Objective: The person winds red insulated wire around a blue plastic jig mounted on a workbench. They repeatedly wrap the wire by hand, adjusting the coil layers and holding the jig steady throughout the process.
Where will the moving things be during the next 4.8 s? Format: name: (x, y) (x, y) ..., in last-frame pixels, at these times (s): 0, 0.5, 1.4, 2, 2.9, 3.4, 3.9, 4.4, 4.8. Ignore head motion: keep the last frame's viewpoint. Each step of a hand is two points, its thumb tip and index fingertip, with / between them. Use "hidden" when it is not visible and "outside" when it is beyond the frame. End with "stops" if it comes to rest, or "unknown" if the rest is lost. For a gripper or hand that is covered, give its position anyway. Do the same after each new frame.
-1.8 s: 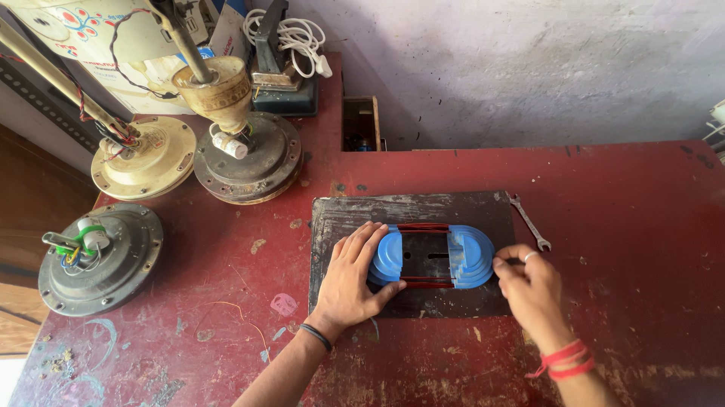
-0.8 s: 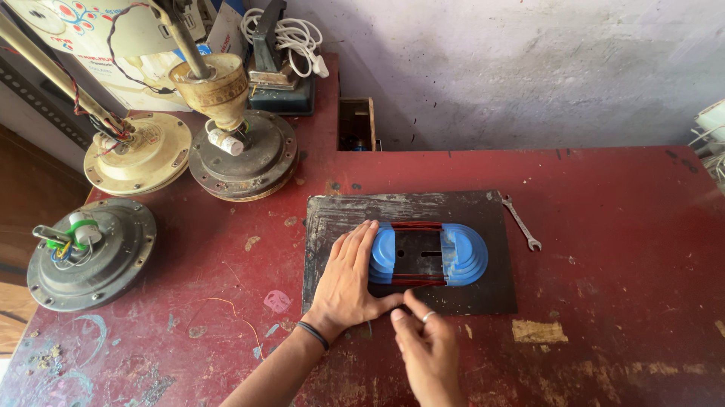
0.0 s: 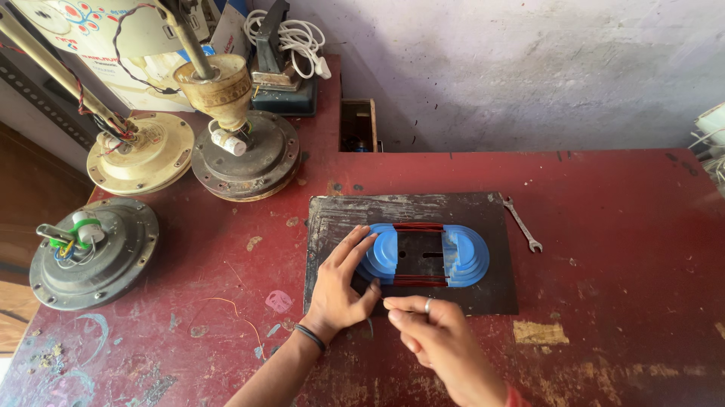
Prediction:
red insulated wire: (417, 282) (401, 274) (420, 230) (421, 229) (423, 283) (419, 283) (418, 282) (418, 282) (386, 297)
left hand: (374, 283)/(372, 234) (360, 273)/(360, 225) (357, 248)/(363, 235) (399, 286)/(376, 222) (399, 285)/(375, 222) (403, 294)/(375, 223) (411, 306)/(367, 225) (384, 288)/(375, 229) (369, 281)/(369, 234)
right hand: (396, 318)/(385, 309) (415, 272)/(407, 281) (418, 206)/(430, 201) (473, 228)/(472, 228) (479, 284)/(475, 280) (429, 304)/(443, 285) (380, 327)/(394, 294) (364, 326)/(374, 297) (396, 315)/(390, 310)

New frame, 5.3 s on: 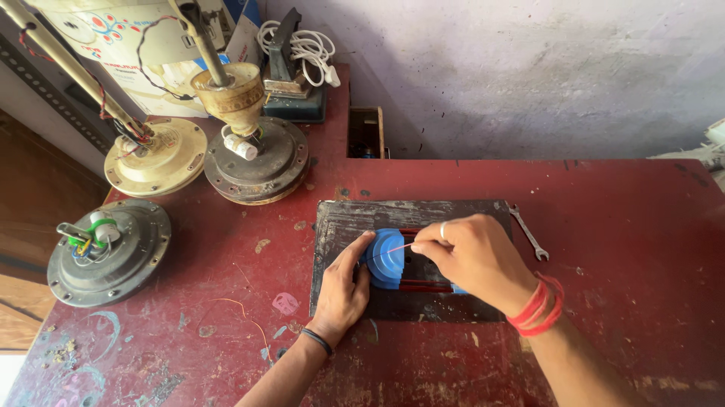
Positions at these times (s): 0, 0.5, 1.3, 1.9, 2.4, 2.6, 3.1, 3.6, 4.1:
red insulated wire: (401, 246) (418, 235) (428, 234) (428, 234) (429, 234) (429, 235) (425, 287) stops
left hand: (361, 267)/(369, 232) (363, 253)/(372, 236) (401, 287)/(382, 230) (402, 289)/(383, 231) (402, 290)/(382, 230) (403, 289)/(381, 231) (405, 296)/(382, 230) (421, 310)/(379, 230) (391, 292)/(380, 235)
right hand: (420, 247)/(419, 244) (411, 216)/(425, 210) (455, 230)/(466, 238) (468, 232)/(484, 245) (498, 258)/(511, 270) (500, 272)/(502, 272) (453, 310)/(462, 294) (377, 336)/(389, 308) (389, 338)/(390, 323)

